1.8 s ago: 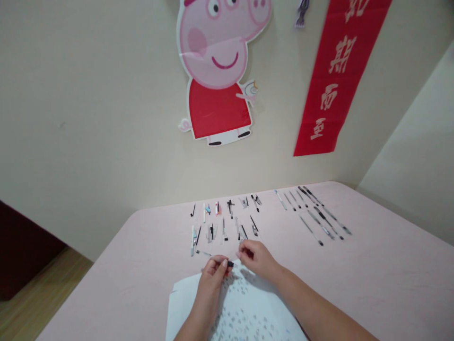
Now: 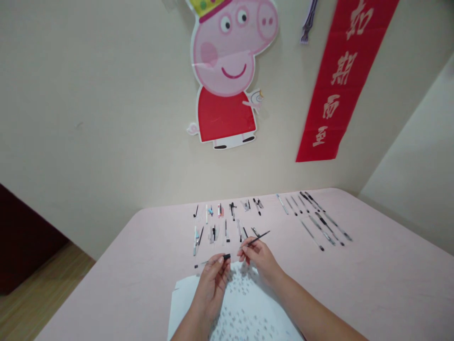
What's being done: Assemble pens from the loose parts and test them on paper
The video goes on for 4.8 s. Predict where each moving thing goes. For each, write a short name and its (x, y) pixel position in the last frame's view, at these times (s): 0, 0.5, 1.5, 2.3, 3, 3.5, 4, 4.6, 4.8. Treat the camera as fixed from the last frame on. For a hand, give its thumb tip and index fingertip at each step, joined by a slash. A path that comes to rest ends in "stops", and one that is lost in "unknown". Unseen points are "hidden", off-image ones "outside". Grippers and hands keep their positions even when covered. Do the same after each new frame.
black ink refill: (256, 239) (254, 243) (237, 251) hidden hidden hidden hidden hidden hidden
small metal pen tip: hidden hidden hidden (252, 231) hidden hidden (253, 241) (238, 250) (237, 251)
right hand: (241, 246)/(243, 247) (239, 249)/(241, 251) (245, 253)/(235, 238) (259, 240)/(257, 243) (254, 240)/(248, 233) (257, 239)/(250, 239) (256, 240)/(251, 243) (239, 253)/(238, 253) (239, 253)/(238, 252)

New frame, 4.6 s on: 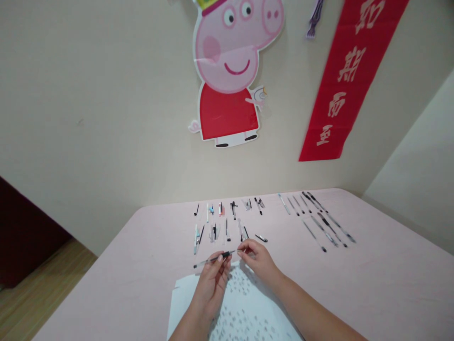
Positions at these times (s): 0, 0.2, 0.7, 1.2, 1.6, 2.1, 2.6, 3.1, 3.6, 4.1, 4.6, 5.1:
clear pen barrel with black grip: (212, 260) (212, 260) (214, 260) (215, 260) (217, 261) (216, 261) (216, 259) (217, 260) (217, 261) (222, 259) (249, 260) (252, 276)
left hand: (223, 259)/(221, 254) (223, 259)/(221, 254) (227, 258)/(224, 255) (229, 257)/(226, 255) (229, 259)/(227, 257) (229, 259)/(228, 256) (229, 258)/(226, 255) (229, 260)/(228, 257) (229, 258)/(228, 256) (234, 263)/(230, 257) (228, 260)/(225, 256) (226, 261)/(225, 256)
right hand: (240, 252)/(239, 253) (240, 252)/(239, 252) (238, 255)/(236, 256) (237, 254)/(237, 260) (239, 251)/(242, 264) (239, 252)/(243, 264) (238, 255)/(240, 263) (238, 255)/(239, 264) (236, 258)/(235, 256) (236, 261)/(234, 263) (239, 276)/(237, 276) (246, 296)/(239, 295)

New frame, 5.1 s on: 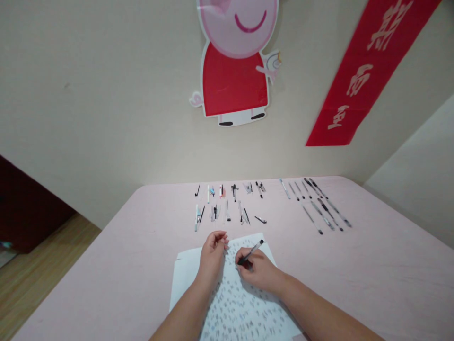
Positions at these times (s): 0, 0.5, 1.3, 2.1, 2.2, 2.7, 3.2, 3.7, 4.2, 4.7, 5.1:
clear pen barrel with black grip: (250, 252) (250, 252) (249, 254) (250, 254) (250, 253) (262, 243) (267, 233) (259, 236) (257, 237) (255, 239) (247, 263)
clear pen cap with black clip: (260, 220) (260, 220) (260, 220) (260, 220) (260, 220) (260, 220) (260, 220) (259, 219) (258, 219) (256, 218) (233, 229)
left hand: (226, 238)/(225, 234) (230, 243)/(229, 237) (228, 242)/(229, 237) (228, 242)/(229, 237) (229, 242)/(229, 237) (228, 242)/(229, 237) (229, 242)/(229, 237) (229, 243)/(229, 237) (229, 243)/(229, 237) (229, 242)/(229, 238) (235, 241)/(234, 235)
right hand: (244, 269)/(237, 268) (242, 267)/(236, 267) (243, 267)/(236, 268) (244, 269)/(237, 270) (244, 269)/(238, 271) (246, 245)/(242, 245) (265, 225)/(259, 218) (260, 228)/(255, 219) (261, 230)/(255, 220) (261, 232)/(253, 219) (245, 247)/(236, 233)

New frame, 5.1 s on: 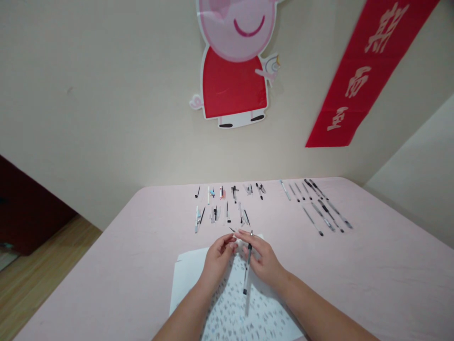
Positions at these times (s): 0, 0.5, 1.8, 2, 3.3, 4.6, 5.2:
clear pen barrel with black grip: (248, 265) (258, 264) (260, 240) (260, 240) (260, 239) (285, 206) (281, 194)
clear pen cap with black clip: (233, 231) (230, 242) (237, 249) (239, 248) (240, 246) hidden hidden
left hand: (235, 243)/(234, 237) (237, 245)/(234, 238) (243, 252)/(241, 248) (241, 252)/(241, 249) (242, 251)/(242, 247) (236, 242)/(233, 235) (237, 243)/(234, 236)
right hand: (245, 249)/(236, 235) (243, 251)/(233, 238) (247, 239)/(235, 241) (246, 240)/(234, 243) (245, 240)/(235, 243) (283, 209)/(281, 205) (283, 203)/(281, 195)

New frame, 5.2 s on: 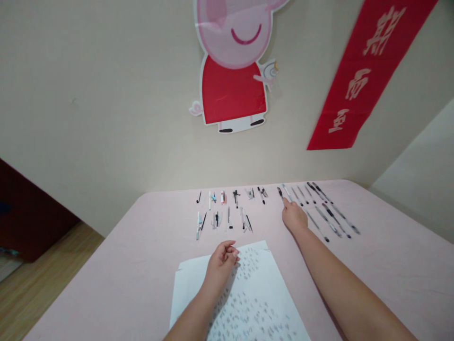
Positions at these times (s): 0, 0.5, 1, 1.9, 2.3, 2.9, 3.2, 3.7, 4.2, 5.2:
second clear pen barrel with black grip: (261, 195) (261, 195) (259, 193) (263, 212) (262, 221) (251, 240) (236, 248) stops
pale ink refill with dark end: hidden hidden hidden hidden (270, 210) (272, 214) (272, 214) (272, 214) (272, 214) (264, 218)
second clear pen cap with black clip: hidden hidden hidden (270, 208) (272, 211) (279, 218) stops
right hand: (286, 208)/(283, 199) (285, 205)/(283, 197) (259, 199)/(258, 191) (266, 220)/(259, 212) (265, 221)/(258, 222) (252, 231)/(250, 218) (236, 246)/(233, 230) (275, 221)/(273, 218) (276, 224)/(276, 225) (268, 229)/(266, 232)

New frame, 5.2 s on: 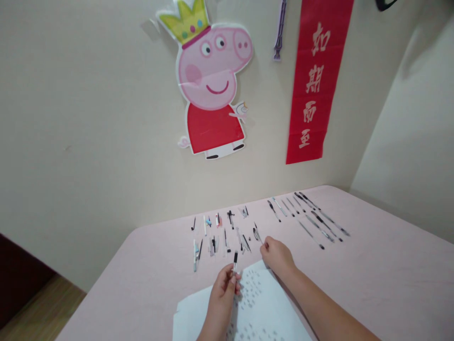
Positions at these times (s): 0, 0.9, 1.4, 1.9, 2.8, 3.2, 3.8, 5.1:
pale ink refill with dark end: (259, 235) (259, 240) (253, 246) hidden hidden hidden hidden hidden
second small metal pen tip: (250, 239) hidden hidden hidden hidden hidden (248, 238) (251, 251)
left hand: (238, 274)/(235, 266) (237, 278)/(238, 270) (237, 280)/(241, 273) (236, 275)/(235, 269) (234, 276)/(233, 272) (230, 273)/(228, 270) (228, 270)/(226, 268) (235, 281)/(234, 274)
right hand: (265, 246)/(264, 250) (247, 249)/(250, 253) (243, 261)/(242, 265) (262, 241)/(253, 234) (262, 250)/(250, 245) (253, 238)/(248, 235) (249, 233)/(246, 235) (242, 259)/(241, 258)

